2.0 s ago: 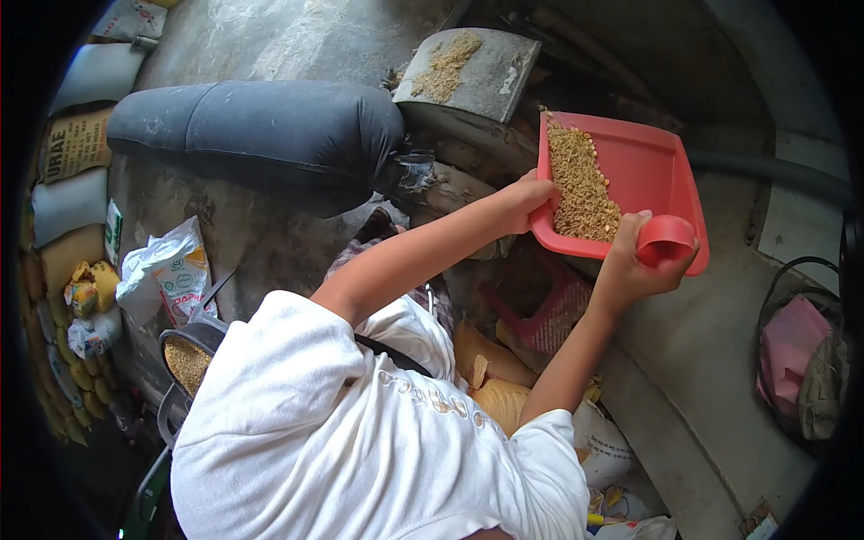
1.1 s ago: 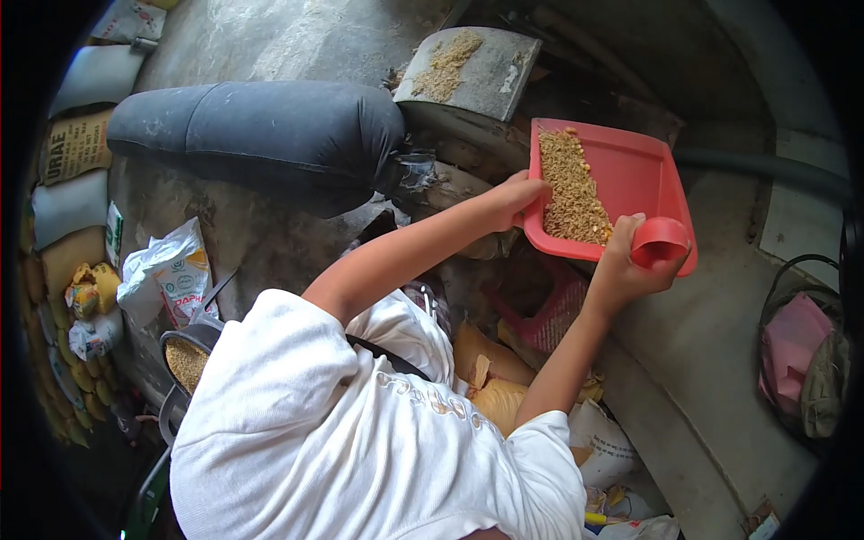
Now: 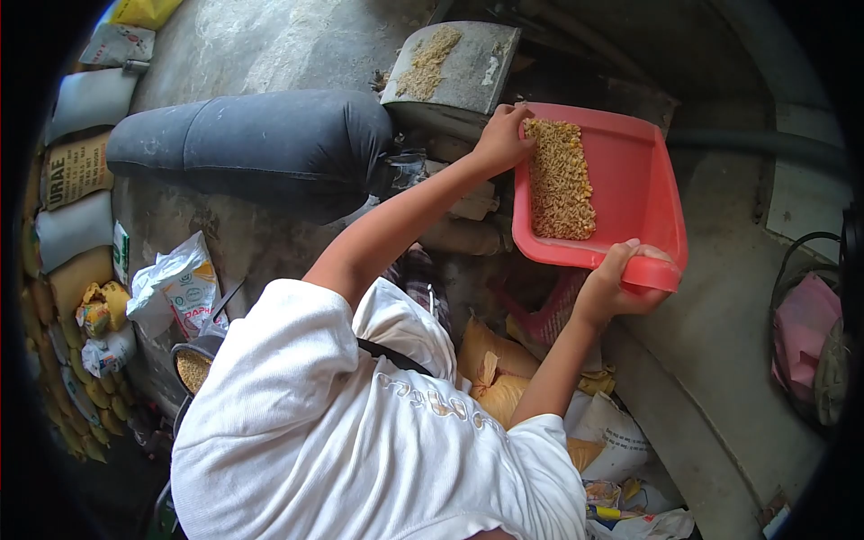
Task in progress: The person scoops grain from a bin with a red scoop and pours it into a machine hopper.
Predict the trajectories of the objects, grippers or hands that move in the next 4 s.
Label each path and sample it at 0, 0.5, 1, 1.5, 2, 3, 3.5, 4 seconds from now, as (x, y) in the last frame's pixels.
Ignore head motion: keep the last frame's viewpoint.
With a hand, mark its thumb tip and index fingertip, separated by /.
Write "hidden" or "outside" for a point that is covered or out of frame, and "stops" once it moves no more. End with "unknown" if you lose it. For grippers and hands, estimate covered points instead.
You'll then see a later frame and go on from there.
red plastic scoop: (599, 186) (611, 185) (615, 185) (620, 186) (622, 183) (623, 185) (622, 185) (623, 177)
left hand: (532, 138)/(529, 115) (542, 132)/(543, 119) (548, 133)/(551, 121) (548, 136)/(550, 129) (549, 128)/(555, 124) (557, 152)/(556, 147) (553, 132)/(552, 126) (554, 154)/(543, 149)
right hand: (631, 241)/(641, 255) (648, 240)/(655, 251) (650, 237)/(663, 251) (655, 236)/(664, 248) (657, 233)/(665, 247) (657, 234)/(668, 251) (657, 235)/(667, 251) (655, 223)/(665, 239)

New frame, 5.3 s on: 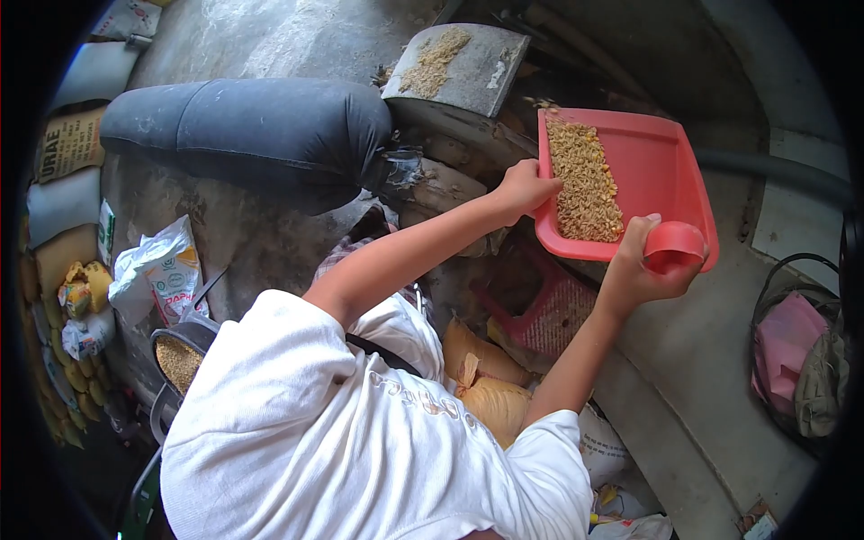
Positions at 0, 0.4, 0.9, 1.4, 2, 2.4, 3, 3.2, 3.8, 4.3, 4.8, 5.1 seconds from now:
red plastic scoop: (622, 186) (625, 186) (626, 181) (635, 177) (641, 175) (639, 175) (642, 171) (641, 170) (639, 162) stops
left hand: (559, 184)/(552, 180) (563, 183)/(556, 180) (565, 181)/(557, 178) (568, 177)/(561, 176) (574, 175)/(568, 175) (572, 175)/(568, 174) (577, 174)/(572, 176) (577, 174)/(572, 176) (577, 168)/(569, 169) stops
right hand: (649, 214)/(670, 230) (651, 213)/(672, 228) (652, 204)/(674, 219) (667, 199)/(690, 206) (673, 195)/(695, 207) (667, 196)/(690, 206) (667, 186)/(693, 196) (667, 183)/(693, 193) (674, 176)/(694, 183) (674, 170)/(694, 174) stops

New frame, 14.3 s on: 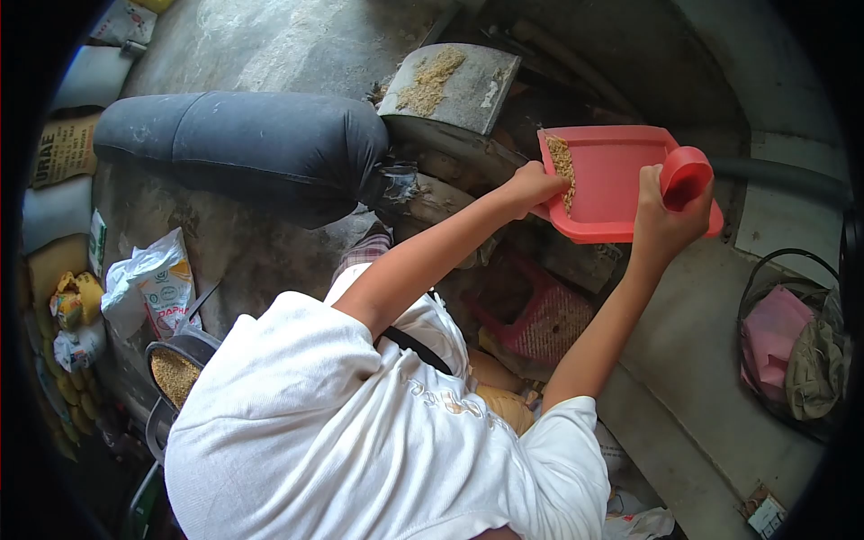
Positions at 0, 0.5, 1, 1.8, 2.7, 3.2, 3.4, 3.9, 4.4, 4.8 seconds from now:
right hand: (654, 166)/(679, 167) (652, 168)/(680, 172) (653, 169)/(681, 173) (656, 178)/(683, 184) (653, 160)/(679, 161) (654, 153)/(681, 153) (656, 155)/(683, 156) (656, 146)/(682, 140) (648, 144)/(674, 142) (647, 140)/(671, 141)

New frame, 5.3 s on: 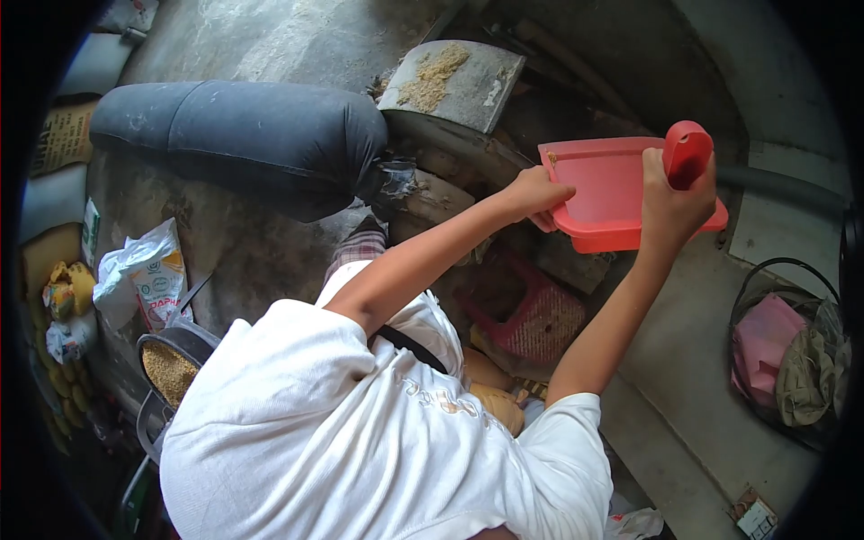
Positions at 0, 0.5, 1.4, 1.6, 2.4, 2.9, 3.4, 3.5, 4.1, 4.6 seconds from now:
red plastic scoop: (626, 193) (628, 191) (619, 188) (592, 206) (555, 270) (420, 288) (233, 380) (214, 405) (165, 454) (136, 461)
left hand: (574, 191)/(564, 201) (575, 189)/(566, 200) (566, 191)/(552, 197) (533, 204)/(518, 188) (494, 293)/(469, 259) (393, 317)/(363, 294) (249, 397)/(237, 384) (230, 424)/(216, 416) (169, 474)/(149, 470) (143, 478)/(139, 477)
right hand: (656, 148)/(680, 151) (655, 144)/(680, 151) (661, 160)/(685, 161) (640, 246)/(653, 261) (600, 347)/(612, 348) (504, 336)/(521, 334) (272, 398)/(276, 390) (244, 405)/(245, 399) (176, 432)/(167, 422) (155, 453)/(140, 453)

